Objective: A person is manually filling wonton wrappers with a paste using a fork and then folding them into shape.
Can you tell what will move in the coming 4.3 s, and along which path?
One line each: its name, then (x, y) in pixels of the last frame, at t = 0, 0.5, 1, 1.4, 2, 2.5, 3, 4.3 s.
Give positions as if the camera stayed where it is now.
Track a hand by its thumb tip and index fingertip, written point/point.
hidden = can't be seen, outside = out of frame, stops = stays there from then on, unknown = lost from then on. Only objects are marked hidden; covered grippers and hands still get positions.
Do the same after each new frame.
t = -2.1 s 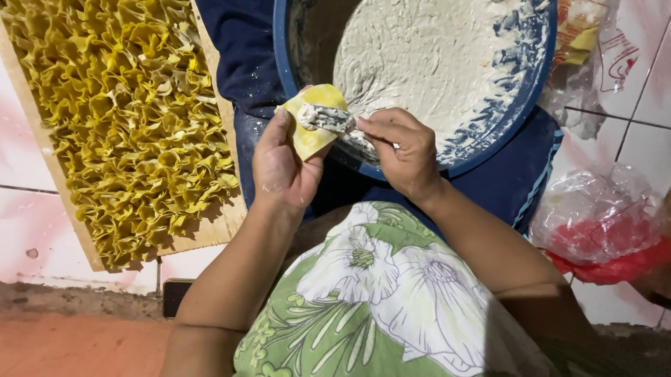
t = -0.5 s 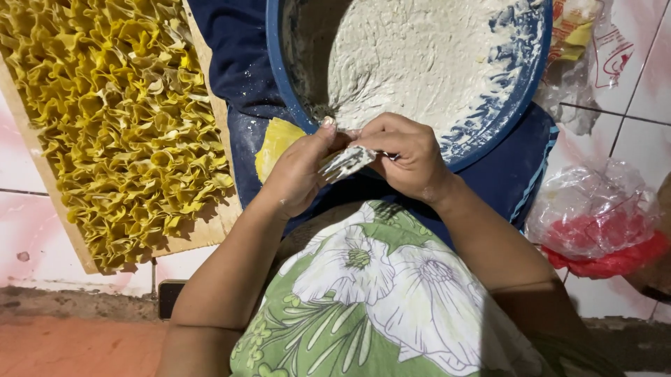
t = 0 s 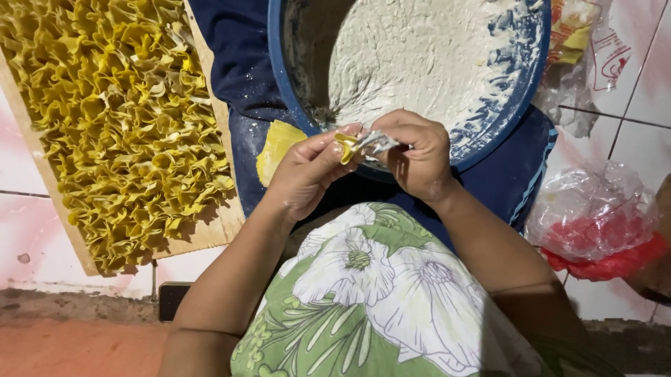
metal fork: (386, 143) (378, 158) (371, 156) (389, 124) (369, 123) (370, 131) (360, 131) (360, 114)
yellow wonton wrapper: (347, 147) (343, 148) (341, 149) (349, 149) (354, 139) (360, 141) (318, 146) (153, 250)
left hand: (344, 142)/(355, 124) (354, 152)/(353, 137) (346, 151)/(349, 137) (337, 148)/(341, 132) (346, 146)/(346, 127) (353, 153)/(355, 127) (322, 152)/(315, 135) (161, 251)/(159, 245)
right hand: (359, 142)/(366, 138) (348, 161)/(351, 147) (349, 143)/(345, 147) (369, 136)/(370, 141) (350, 153)/(361, 138) (364, 130)/(362, 138) (365, 135)/(354, 133) (368, 129)/(365, 118)

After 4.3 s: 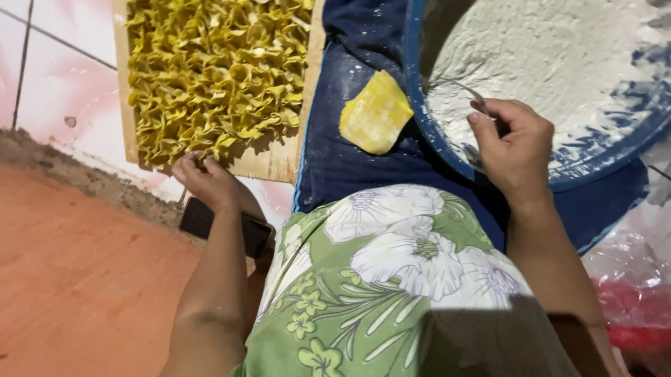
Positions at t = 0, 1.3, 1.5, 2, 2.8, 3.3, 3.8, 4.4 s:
metal fork: (474, 95) (454, 123) (452, 120) (455, 102) (460, 106) (454, 109) (462, 110) (449, 107)
yellow wonton wrapper: (375, 112) (375, 112) (376, 113) (409, 107) (418, 109) (413, 112) (398, 115) (351, 101)
left hand: (204, 162)/(204, 156) (384, 143)/(387, 143) (382, 136)/(380, 137) (420, 108)/(417, 115) (436, 132)/(429, 122) (423, 123)/(421, 126) (410, 120)/(411, 124) (314, 65)/(356, 66)
right hand: (475, 113)/(476, 102) (463, 130)/(457, 129) (465, 128)/(459, 124) (444, 128)/(456, 112) (435, 127)/(459, 111) (429, 133)/(452, 118) (434, 132)/(456, 115) (432, 139)/(444, 118)

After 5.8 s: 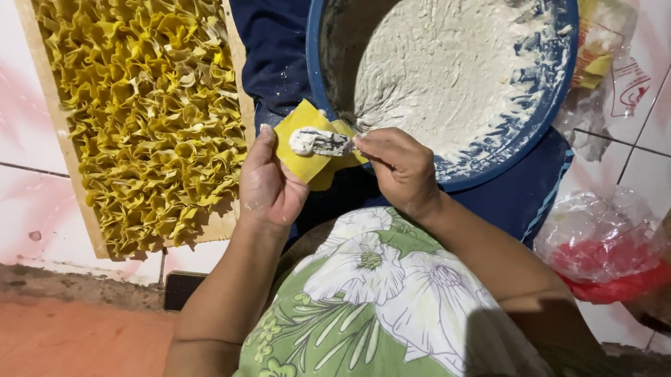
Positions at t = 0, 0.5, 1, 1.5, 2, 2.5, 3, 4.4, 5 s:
metal fork: (350, 143) (353, 145) (401, 150) (414, 175) (442, 150) (431, 172) (423, 176) (432, 144) (426, 150)
yellow wonton wrapper: (305, 141) (300, 135) (325, 130) (388, 151) (391, 154) (390, 162) (385, 160) (378, 158) (386, 159)
yellow wonton wrapper: (345, 150) (340, 151) (343, 164) (335, 139) stops
left hand: (270, 123)/(293, 116) (260, 115)/(290, 102) (289, 108)/(316, 98) (377, 126)/(401, 149) (368, 131)/(393, 129) (387, 158)/(390, 137) (384, 160)/(384, 146) (362, 156)/(368, 142) (374, 161)/(372, 144)
right hand: (364, 145)/(354, 141) (363, 151)/(355, 146) (391, 154)/(401, 141) (414, 159)/(406, 160) (421, 150)/(421, 150) (408, 151)/(405, 152) (406, 161)/(395, 160) (403, 152)/(403, 147) (399, 155)/(398, 160)

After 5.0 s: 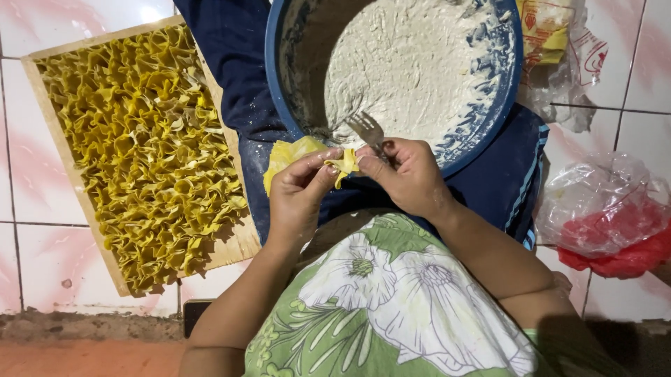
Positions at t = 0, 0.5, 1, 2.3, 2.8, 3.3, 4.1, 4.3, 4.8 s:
metal fork: (379, 149) (366, 155) (346, 153) (341, 144) (361, 125) (376, 127) (350, 141) (350, 132) (339, 129)
yellow wonton wrapper: (345, 163) (347, 153) (343, 156) (231, 224) (224, 215) hidden hidden hidden hidden
yellow wonton wrapper: (305, 150) (305, 150) (305, 150) (305, 150) (305, 150) (288, 146) (259, 141) (264, 137) (312, 129)
left hand: (335, 167)/(332, 152) (339, 169)/(336, 143) (340, 172)/(341, 154) (242, 224)/(234, 223) (241, 217)/(231, 213) (335, 163)/(329, 150) (225, 131)/(232, 130) (251, 137)/(254, 139) (286, 122)/(304, 117)
right hand: (354, 158)/(356, 162) (356, 157)/(353, 152) (348, 153)/(345, 153) (341, 152)/(341, 150) (368, 133)/(361, 125) (394, 136)/(387, 131) (363, 147)/(355, 143) (365, 139)/(357, 132) (355, 137)/(345, 125)

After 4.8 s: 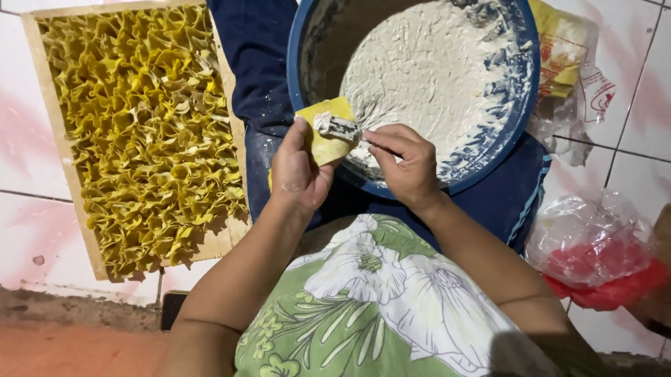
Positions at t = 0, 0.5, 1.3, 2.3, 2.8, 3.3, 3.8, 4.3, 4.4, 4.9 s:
metal fork: (358, 133) (367, 132) (394, 148) (407, 153) (399, 154) (394, 157) (415, 126) (414, 144) (413, 145) (404, 156)
yellow wonton wrapper: (327, 130) (310, 119) (359, 151) (374, 155) (369, 156) (366, 149) (372, 147) (374, 151) (374, 151) (387, 147)
left hand: (302, 120)/(320, 116) (284, 111)/(298, 108) (348, 125)/(370, 142) (373, 151)/(376, 132) (374, 150)/(373, 140) (367, 151)/(369, 138) (355, 146)/(360, 133) (361, 149)/(360, 137) (363, 148)/(361, 135) (377, 157)/(384, 138)
right hand: (372, 143)/(365, 130) (376, 139)/(371, 131) (383, 144)/(383, 139) (386, 145)/(388, 140) (385, 150)/(379, 142) (383, 148)/(374, 145) (400, 136)/(399, 130) (390, 144)/(391, 152) (394, 142)/(391, 154) (394, 153)/(390, 151)

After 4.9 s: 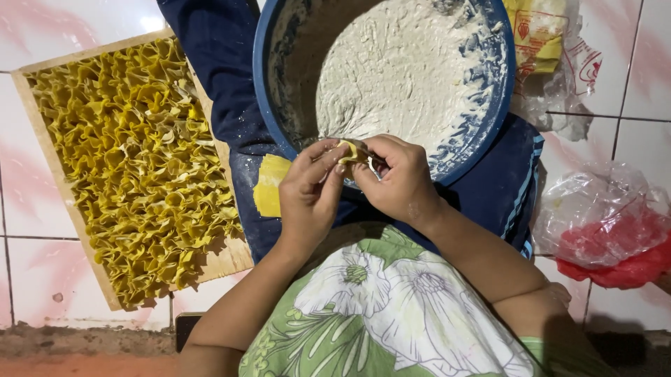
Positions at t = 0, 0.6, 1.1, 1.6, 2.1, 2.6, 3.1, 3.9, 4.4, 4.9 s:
metal fork: (371, 160) (354, 154) (351, 142) (349, 141) (352, 143) (362, 139) (358, 135) (346, 148) (338, 147) (320, 151)
yellow wonton wrapper: (352, 153) (351, 158) (249, 190) (220, 248) (215, 240) (224, 225) hidden hidden hidden hidden
yellow wonton wrapper: (273, 185) (273, 185) (273, 185) (273, 185) (273, 185) (273, 185) (273, 185) (278, 183) (251, 180) (303, 150)
left hand: (342, 166)/(345, 146) (345, 172)/(343, 151) (254, 194)/(237, 185) (228, 252)/(220, 251) (222, 242)/(217, 241) (233, 226)/(229, 219) (292, 207)/(291, 206) (272, 207)/(269, 207) (206, 176)/(224, 171) (270, 142)/(290, 124)
right hand: (361, 158)/(356, 157) (357, 153)/(347, 159) (353, 153)/(347, 149) (348, 152)/(344, 149) (351, 155)/(349, 151) (378, 147)/(371, 140) (370, 142)/(361, 136) (357, 151)/(351, 149) (352, 155)/(342, 149) (334, 161)/(326, 148)

